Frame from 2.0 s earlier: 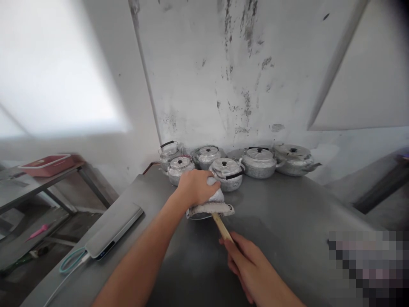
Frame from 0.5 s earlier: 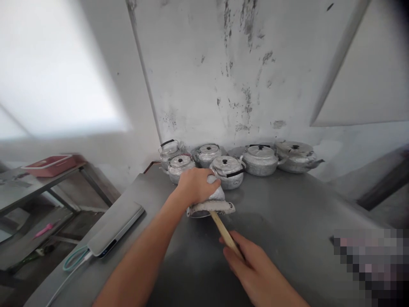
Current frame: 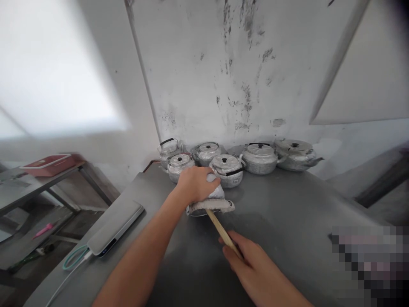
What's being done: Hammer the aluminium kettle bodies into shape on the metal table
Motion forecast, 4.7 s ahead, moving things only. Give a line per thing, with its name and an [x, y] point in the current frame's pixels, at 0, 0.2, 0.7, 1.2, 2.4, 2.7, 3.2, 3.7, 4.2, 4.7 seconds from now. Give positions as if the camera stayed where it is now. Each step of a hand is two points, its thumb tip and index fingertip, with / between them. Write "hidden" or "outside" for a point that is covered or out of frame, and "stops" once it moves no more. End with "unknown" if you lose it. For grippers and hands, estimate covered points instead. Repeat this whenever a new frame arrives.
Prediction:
right hand: [224, 244]/[221, 255] [224, 245]/[221, 256] [226, 245]/[219, 246] [227, 242]/[220, 242] [226, 242]/[220, 239] [224, 242]/[219, 241] [224, 242]/[219, 241] [223, 245]/[219, 245] [225, 239]/[220, 238] [225, 238]/[220, 236]

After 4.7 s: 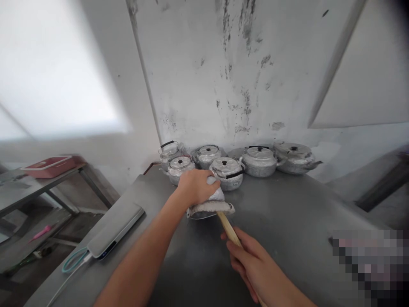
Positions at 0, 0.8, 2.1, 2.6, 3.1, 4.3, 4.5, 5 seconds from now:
right hand: [226, 241]/[220, 239] [226, 247]/[222, 253] [225, 245]/[221, 248] [226, 245]/[221, 249] [225, 244]/[221, 253] [226, 244]/[224, 254] [226, 245]/[222, 250] [226, 244]/[221, 250]

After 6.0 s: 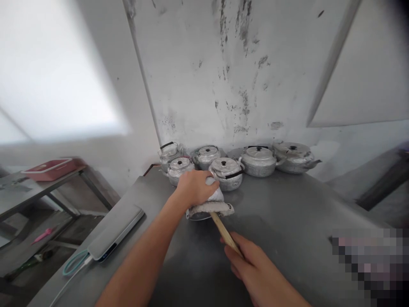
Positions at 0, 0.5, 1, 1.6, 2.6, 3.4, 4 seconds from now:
aluminium kettle body with cloth-wrapped rim: [208, 200] [207, 200] [198, 198] [193, 206] [196, 213] [205, 210] [204, 208]
wooden-handled hammer: [228, 239] [228, 242] [236, 234] [260, 207] [254, 211] [246, 208] [250, 207]
left hand: [217, 181]/[214, 180] [216, 181]/[212, 179] [205, 176]/[203, 177] [199, 196]/[187, 181] [214, 221]/[205, 195] [215, 205]/[195, 185] [213, 188]/[205, 180]
right hand: [226, 245]/[222, 253] [225, 246]/[224, 258] [247, 250]/[244, 253] [263, 219]/[252, 208] [260, 222]/[248, 211] stops

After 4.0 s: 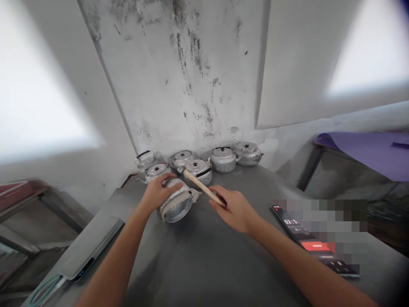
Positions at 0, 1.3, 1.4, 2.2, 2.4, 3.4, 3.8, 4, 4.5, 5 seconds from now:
wooden-handled hammer: [208, 192] [213, 188] [214, 187] [223, 193] [222, 192] [219, 212] [218, 212] [214, 213] [210, 224] [208, 225]
left hand: [181, 183]/[176, 178] [184, 177]/[187, 176] [184, 177]/[187, 176] [187, 177]/[189, 177] [186, 177]/[188, 176] [185, 177]/[188, 177] [185, 177]/[188, 177] [184, 176]/[188, 176] [187, 179]/[190, 177] [190, 181]/[190, 177]
right hand: [213, 201]/[207, 195] [213, 195]/[211, 194] [213, 193]/[212, 193] [213, 193]/[219, 197] [211, 192]/[220, 199] [220, 215]/[222, 218] [215, 215]/[220, 221] [211, 216]/[220, 224] [201, 222]/[209, 232] [200, 222]/[206, 236]

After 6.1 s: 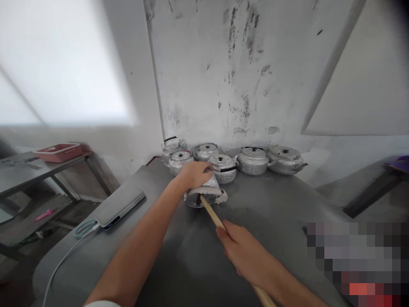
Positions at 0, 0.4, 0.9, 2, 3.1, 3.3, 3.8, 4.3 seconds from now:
left hand: [210, 172]/[212, 171] [218, 175]/[216, 174] [219, 176]/[217, 174] [215, 173]/[213, 173] stops

